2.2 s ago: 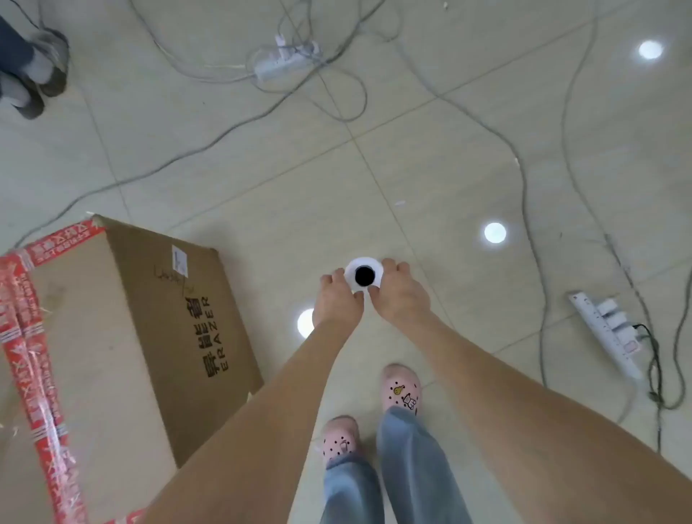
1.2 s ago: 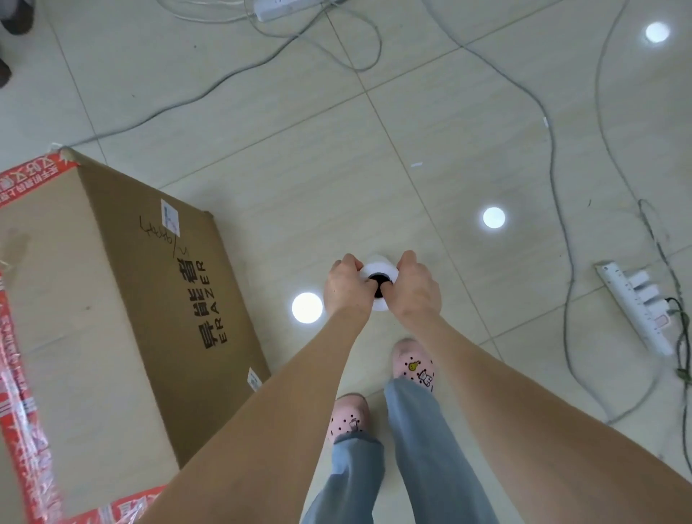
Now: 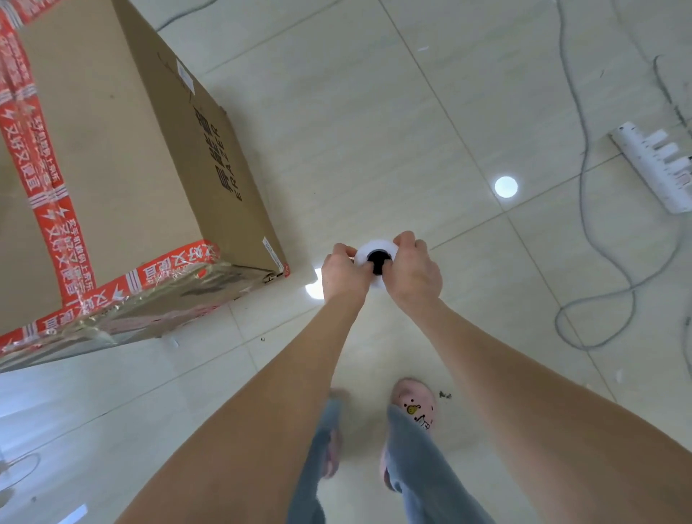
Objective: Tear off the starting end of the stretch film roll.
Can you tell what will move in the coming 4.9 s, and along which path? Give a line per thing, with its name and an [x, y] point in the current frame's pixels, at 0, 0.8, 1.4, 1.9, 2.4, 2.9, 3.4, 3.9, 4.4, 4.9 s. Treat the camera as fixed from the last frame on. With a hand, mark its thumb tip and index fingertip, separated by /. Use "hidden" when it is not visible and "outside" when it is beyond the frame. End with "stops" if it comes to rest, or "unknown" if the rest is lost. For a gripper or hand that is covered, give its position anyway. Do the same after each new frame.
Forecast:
white stretch film roll: [377, 263] [364, 281] [365, 290] [365, 307] [362, 300] [361, 308] [363, 301] [360, 307] [362, 298] [365, 294]
left hand: [370, 261]/[357, 254] [343, 278]/[357, 258] [339, 256]/[354, 255] [349, 284]/[360, 274] [357, 293]/[356, 251] [346, 289]/[343, 267] [350, 282]/[354, 254] [334, 278]/[339, 259] [371, 290]/[351, 254] [362, 276]/[352, 260]
right hand: [393, 260]/[400, 245] [386, 265]/[400, 246] [390, 261]/[400, 241] [399, 281]/[406, 259] [378, 279]/[389, 267] [363, 288]/[364, 289] [369, 287]/[400, 268] [361, 290]/[360, 290] [381, 279]/[387, 273] [391, 280]/[393, 264]

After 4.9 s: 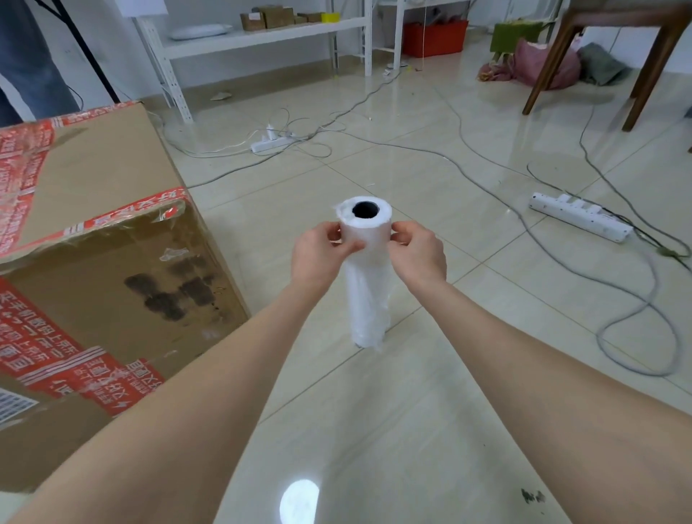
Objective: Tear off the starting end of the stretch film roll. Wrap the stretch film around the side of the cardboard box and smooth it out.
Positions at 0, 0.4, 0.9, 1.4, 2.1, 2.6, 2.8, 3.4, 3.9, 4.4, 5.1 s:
white stretch film roll: [367, 277] [365, 277] [365, 280] [362, 278] [364, 277] [362, 279] [360, 281] [366, 290] [376, 291] [369, 281] [369, 281]
left hand: [360, 240]/[345, 233] [319, 235]/[327, 236] [338, 248]/[341, 249] [292, 241]/[301, 235] [262, 244]/[274, 248] [251, 241]/[257, 251] [236, 249]/[240, 263] [218, 250]/[213, 268] [201, 256]/[204, 270] [198, 260]/[197, 271] [145, 276]/[149, 281]
right hand: [393, 236]/[390, 226] [373, 256]/[373, 266] [344, 249]/[357, 268] [337, 223]/[374, 201] [337, 222]/[367, 198] [336, 225]/[362, 198] [345, 228]/[356, 201] [350, 236]/[354, 205] [357, 239]/[363, 206] [272, 258]/[284, 204] [245, 241]/[243, 245]

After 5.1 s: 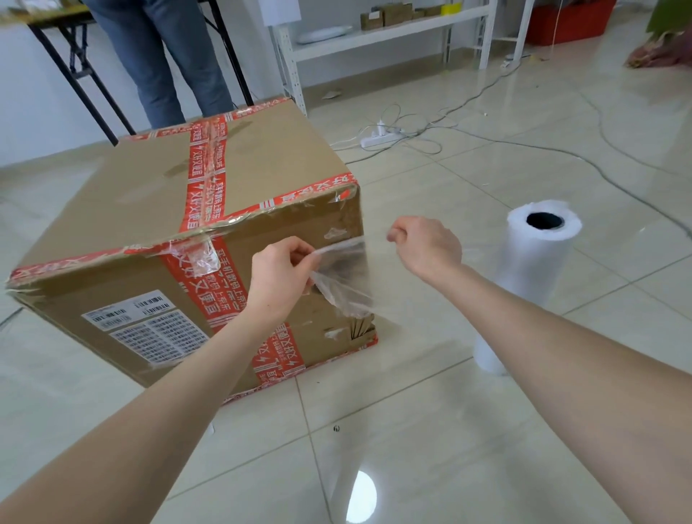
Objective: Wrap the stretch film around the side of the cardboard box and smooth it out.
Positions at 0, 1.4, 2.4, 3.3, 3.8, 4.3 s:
left hand: [315, 250]/[317, 255] [326, 272]/[356, 246] [338, 309]/[348, 313] [333, 338]/[340, 334] [337, 263]/[360, 230] [329, 272]/[358, 227]
right hand: [395, 228]/[389, 232] [365, 207]/[371, 209] [375, 336]/[383, 328] [346, 353]/[349, 359] stops

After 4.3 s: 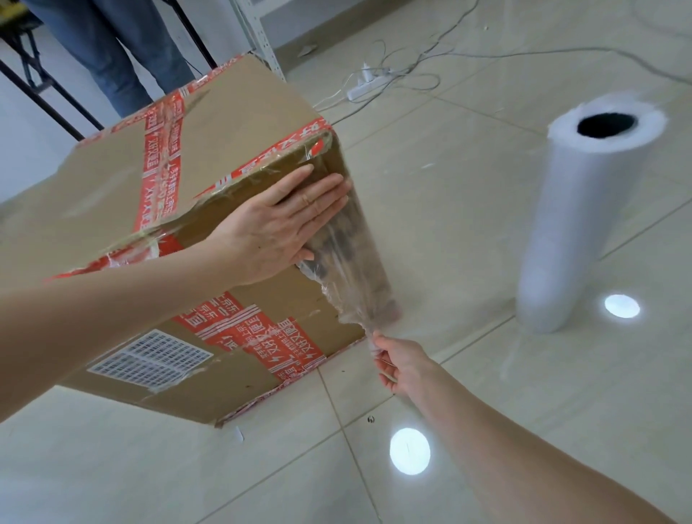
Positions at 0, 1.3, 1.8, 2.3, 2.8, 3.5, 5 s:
left hand: [322, 252]/[346, 189] [311, 261]/[343, 212] [305, 263]/[332, 203] [320, 255]/[340, 204] [323, 247]/[346, 207] [336, 180]/[344, 142] [289, 171]/[276, 176]
right hand: [368, 338]/[373, 347] [374, 355]/[377, 360] [373, 360]/[372, 363] [373, 360]/[374, 364] [372, 364]/[376, 370] [362, 192]/[363, 141] [323, 167]/[347, 151]

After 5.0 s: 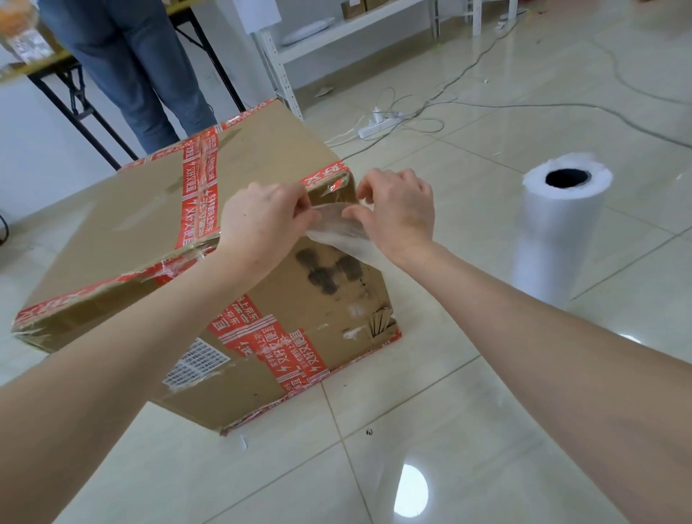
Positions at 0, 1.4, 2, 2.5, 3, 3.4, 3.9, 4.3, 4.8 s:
left hand: [312, 202]/[301, 205] [339, 268]/[369, 231] [338, 270]/[369, 234] [336, 269]/[368, 236] [332, 270]/[371, 242] [331, 269]/[369, 244] [328, 275]/[364, 250] stops
right hand: [340, 200]/[360, 188] [388, 311]/[390, 307] [405, 309]/[401, 318] [379, 348]/[377, 361] [373, 355]/[370, 366] [366, 348]/[360, 358] [350, 336]/[350, 347] [357, 358]/[368, 352] [321, 343]/[363, 321]

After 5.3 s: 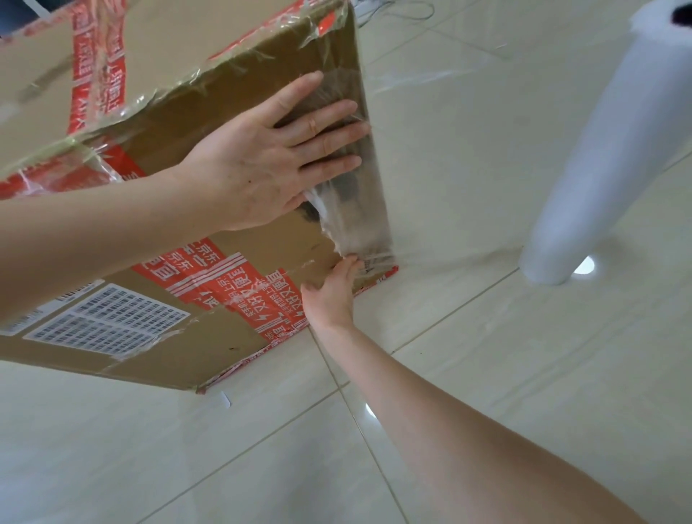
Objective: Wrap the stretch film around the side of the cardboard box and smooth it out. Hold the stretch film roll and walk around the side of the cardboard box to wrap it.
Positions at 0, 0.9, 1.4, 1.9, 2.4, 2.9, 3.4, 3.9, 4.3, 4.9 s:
white stretch film roll: [622, 143] [622, 143] [622, 143] [622, 143] [622, 143] [622, 143] [622, 143] [622, 143] [616, 160] [569, 166]
left hand: [322, 197]/[371, 151] [308, 173]/[343, 78] [292, 178]/[326, 79] [366, 272]/[406, 235] [340, 295]/[377, 268] [374, 291]/[383, 283] [449, 214]/[446, 223] outside/[573, 21] outside outside/[566, 23]
right hand: [310, 283]/[357, 253] [336, 292]/[353, 259] [369, 262]/[367, 237] [401, 282]/[395, 263] [415, 281]/[406, 262] [428, 263]/[414, 247] [508, 219]/[482, 202] outside outside outside/[619, 3]

